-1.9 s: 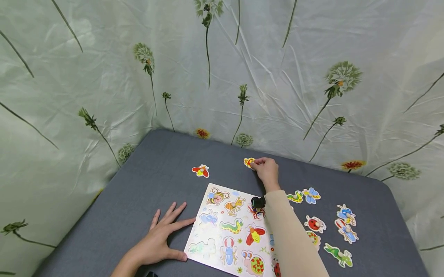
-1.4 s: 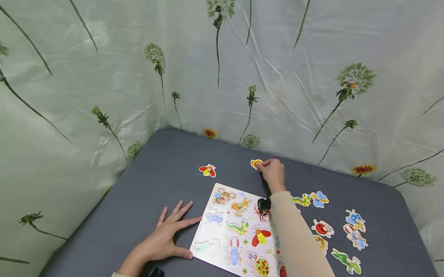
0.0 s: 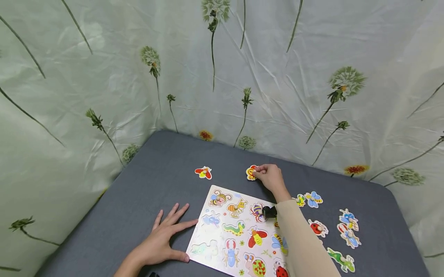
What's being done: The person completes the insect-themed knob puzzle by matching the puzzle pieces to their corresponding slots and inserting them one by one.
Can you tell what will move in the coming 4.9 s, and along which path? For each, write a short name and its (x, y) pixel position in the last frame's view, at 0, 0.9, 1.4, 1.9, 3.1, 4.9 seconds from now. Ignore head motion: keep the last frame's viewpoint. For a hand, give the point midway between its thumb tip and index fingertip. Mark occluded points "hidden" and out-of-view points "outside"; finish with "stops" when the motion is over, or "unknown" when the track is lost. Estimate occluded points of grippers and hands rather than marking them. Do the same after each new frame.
yellow and red butterfly puzzle piece: (253, 172) (268, 182) (277, 195) (280, 206) (282, 219) (282, 218)
right hand: (253, 173) (269, 184) (278, 198) (281, 208) (282, 221) (318, 209)

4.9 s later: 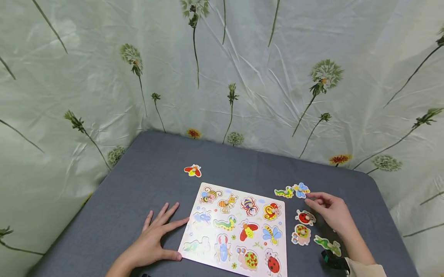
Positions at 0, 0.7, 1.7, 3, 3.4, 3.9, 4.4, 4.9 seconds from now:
blue ant puzzle piece: (334, 208) (334, 208) (333, 206) (334, 203) (324, 201) (299, 203) (273, 209) (247, 212)
right hand: (305, 200) (338, 203) (335, 208) (336, 205) (325, 203) (301, 206) (274, 212) (247, 215)

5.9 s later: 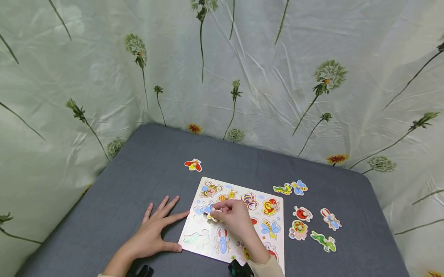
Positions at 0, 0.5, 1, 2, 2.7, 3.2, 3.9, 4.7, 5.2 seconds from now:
blue ant puzzle piece: (210, 210) (203, 212) stops
right hand: (209, 214) (202, 214) (198, 215) (198, 215) (232, 202) (264, 201) (284, 190) stops

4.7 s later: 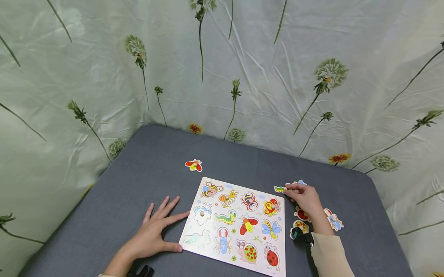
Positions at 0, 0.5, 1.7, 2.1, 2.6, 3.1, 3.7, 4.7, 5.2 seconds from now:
green caterpillar puzzle piece: (282, 189) (282, 190) (281, 186) (274, 192) (259, 203) (242, 213) (228, 216) (223, 217) (223, 217)
right hand: (284, 190) (284, 191) (282, 188) (275, 194) (260, 205) (243, 216) (228, 218) (223, 220) (224, 221)

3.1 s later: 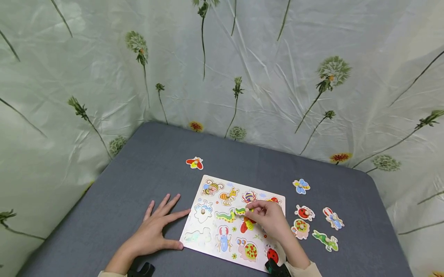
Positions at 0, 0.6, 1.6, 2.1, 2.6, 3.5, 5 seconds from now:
green caterpillar puzzle piece: (243, 212) (229, 214) (224, 215) stops
right hand: (244, 214) (229, 217) (224, 218) (224, 219) (225, 220) (257, 205) (217, 166)

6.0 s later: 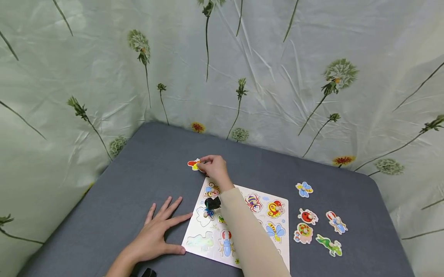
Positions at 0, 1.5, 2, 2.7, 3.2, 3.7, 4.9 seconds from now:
red-winged firefly puzzle piece: (196, 165) (195, 164) (197, 163) (210, 167) (220, 176) (233, 193) (251, 225)
right hand: (196, 164) (195, 166) (197, 165) (210, 169) (221, 178) (234, 194) (251, 228)

